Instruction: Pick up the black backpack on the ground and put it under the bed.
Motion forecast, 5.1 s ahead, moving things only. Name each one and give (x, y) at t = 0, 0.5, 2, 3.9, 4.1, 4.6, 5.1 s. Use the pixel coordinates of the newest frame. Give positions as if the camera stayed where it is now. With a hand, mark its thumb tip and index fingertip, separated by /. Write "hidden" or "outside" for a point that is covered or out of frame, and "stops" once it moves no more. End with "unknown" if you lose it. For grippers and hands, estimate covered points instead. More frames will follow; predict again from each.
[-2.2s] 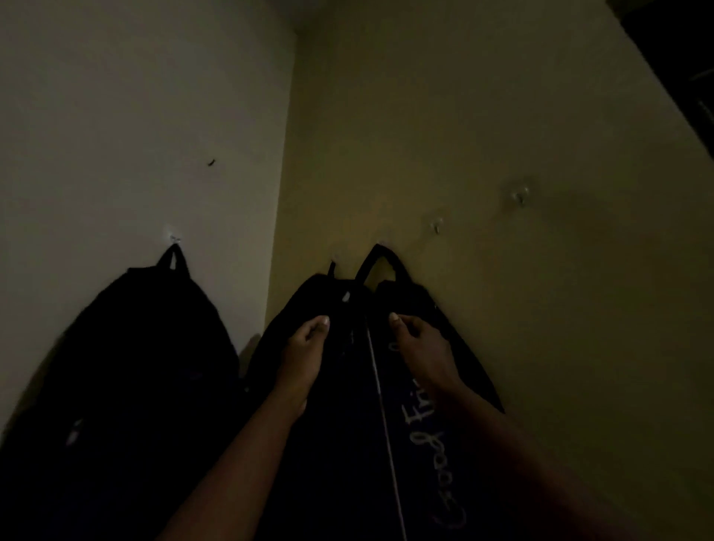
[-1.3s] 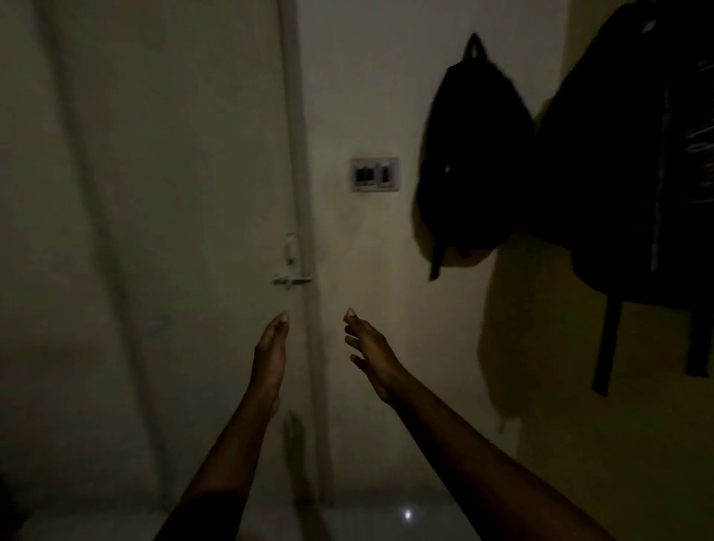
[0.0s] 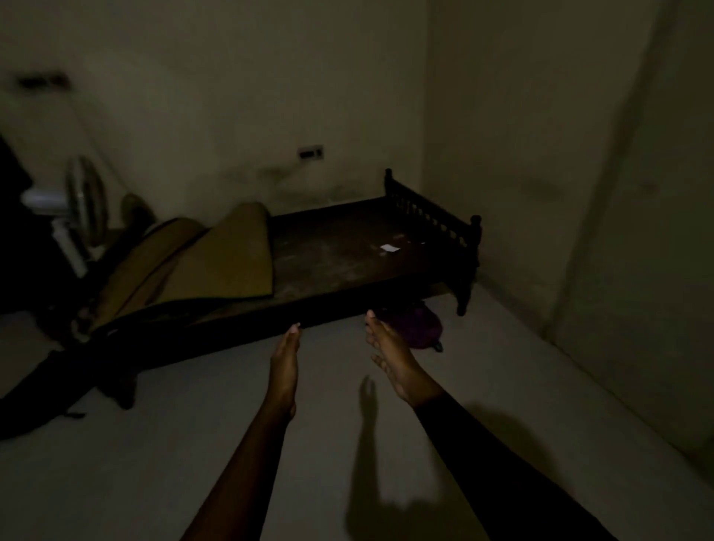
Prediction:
black backpack: (47, 394) (47, 394) (47, 394) (43, 386) (19, 383) outside outside
left hand: (290, 329)/(291, 324) (154, 380)/(158, 376) outside (11, 401)/(24, 396) outside outside outside
right hand: (364, 314)/(363, 316) (237, 345)/(234, 354) outside (11, 415)/(21, 418) outside outside outside

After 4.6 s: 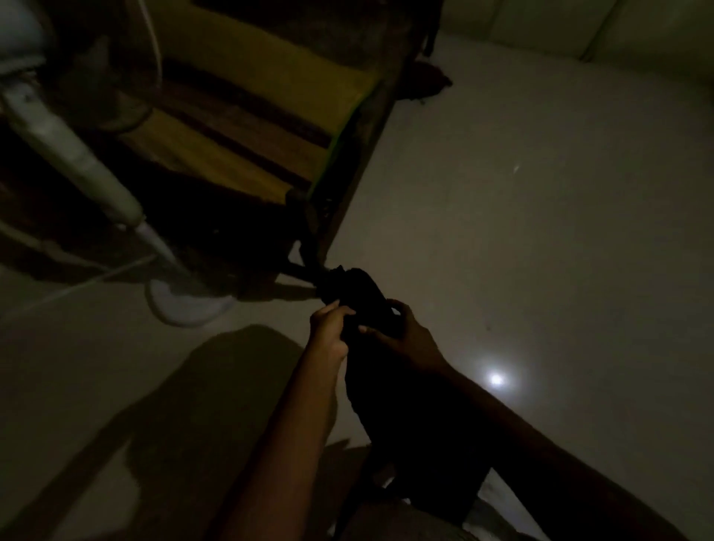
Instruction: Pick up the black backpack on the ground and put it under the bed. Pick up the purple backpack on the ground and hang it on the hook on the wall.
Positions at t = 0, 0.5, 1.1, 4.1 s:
purple backpack: (422, 80) (422, 80) (422, 80) (450, 77)
black backpack: (404, 396) (490, 244) (541, 128) (497, 120)
left hand: (360, 313)/(359, 299) (549, 171)/(528, 180) (567, 54)/(553, 71) (458, 87)/(459, 88)
right hand: (370, 324)/(387, 300) (545, 186)/(534, 201) (600, 44)/(585, 48) (465, 88)/(470, 92)

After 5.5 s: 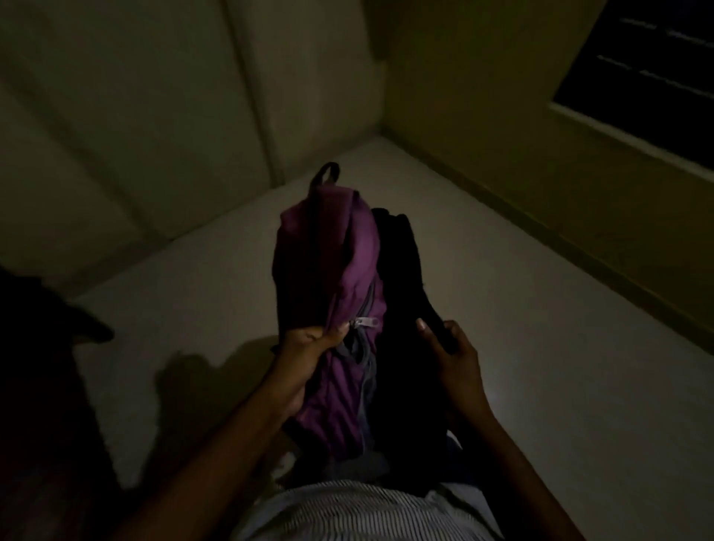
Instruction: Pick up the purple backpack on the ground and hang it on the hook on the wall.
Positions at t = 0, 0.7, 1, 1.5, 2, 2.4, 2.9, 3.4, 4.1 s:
purple backpack: (332, 307) (653, 234) (644, 178) (626, 155) (680, 136) (695, 142) (660, 157) (657, 161) (663, 153)
black backpack: (407, 340) (711, 311) (653, 242) (628, 206) hidden hidden hidden hidden hidden
left hand: (347, 329)/(354, 341) (625, 242)/(608, 241) (645, 169)/(642, 174) (635, 129)/(619, 140) (663, 124)/(662, 131) (687, 130)/(690, 132) (659, 130)/(651, 134) (649, 140)/(642, 141) (653, 139)/(657, 138)
right hand: (414, 324)/(425, 343) (690, 264)/(688, 271) (691, 195)/(683, 204) (662, 159)/(651, 164) (712, 115)/(694, 121) (705, 92)/(695, 101) (681, 128)/(665, 138) (683, 149)/(675, 159) (660, 97)/(654, 108)

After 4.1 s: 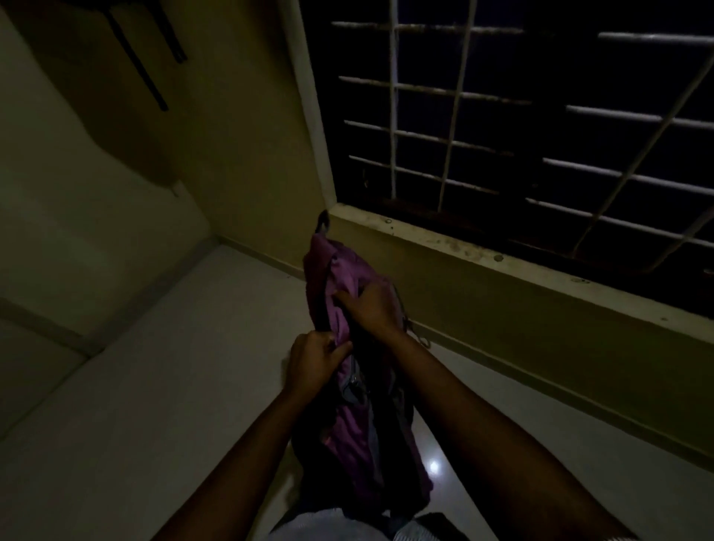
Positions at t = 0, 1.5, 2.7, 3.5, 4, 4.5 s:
purple backpack: (359, 374) (22, 407) (86, 154) outside outside outside
left hand: (349, 345)/(338, 361) (48, 352)/(50, 335) (77, 99)/(80, 93) outside outside outside
right hand: (330, 289)/(337, 299) (77, 327)/(86, 340) (101, 110)/(98, 111) outside outside outside

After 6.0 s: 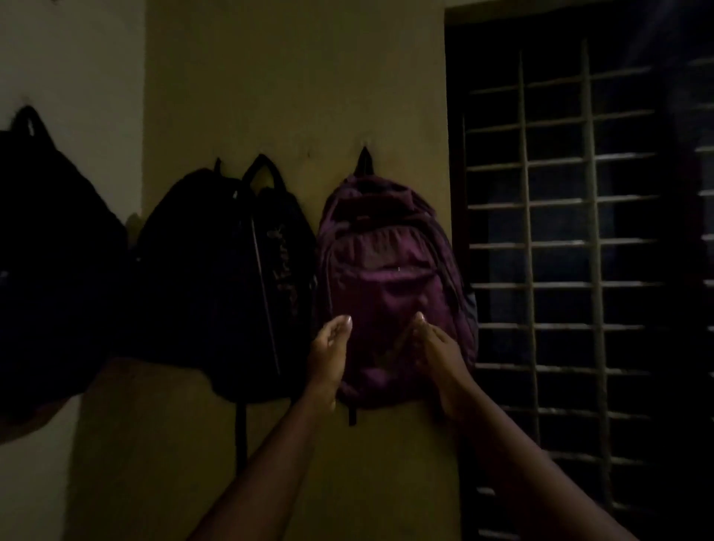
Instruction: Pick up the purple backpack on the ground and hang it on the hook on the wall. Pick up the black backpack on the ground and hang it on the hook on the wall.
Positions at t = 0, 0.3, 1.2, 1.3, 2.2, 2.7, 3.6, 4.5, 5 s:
left hand: (352, 328)/(351, 324) outside/(367, 535) unknown
right hand: (416, 323)/(406, 335) outside unknown

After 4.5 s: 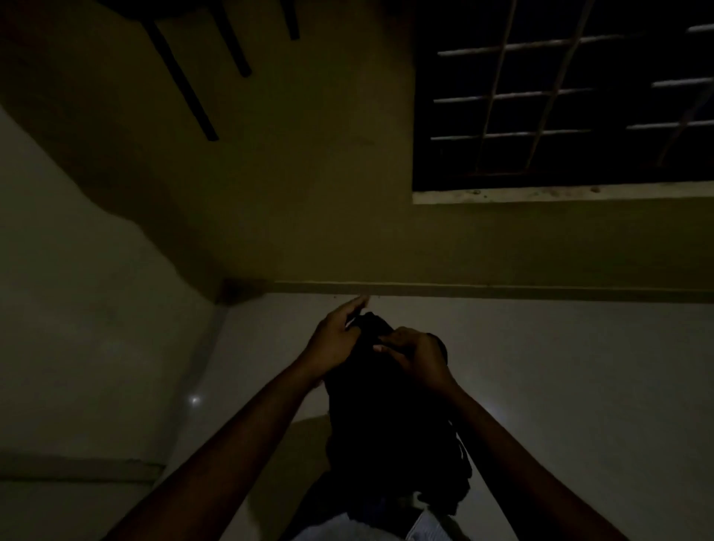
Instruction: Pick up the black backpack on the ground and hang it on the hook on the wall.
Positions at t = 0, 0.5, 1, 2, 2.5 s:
black backpack: (393, 413) (267, 280) (175, 96) outside outside
left hand: (359, 323)/(366, 295) (217, 183)/(224, 178) outside outside outside
right hand: (378, 349)/(374, 338) (240, 180)/(238, 176) outside outside outside

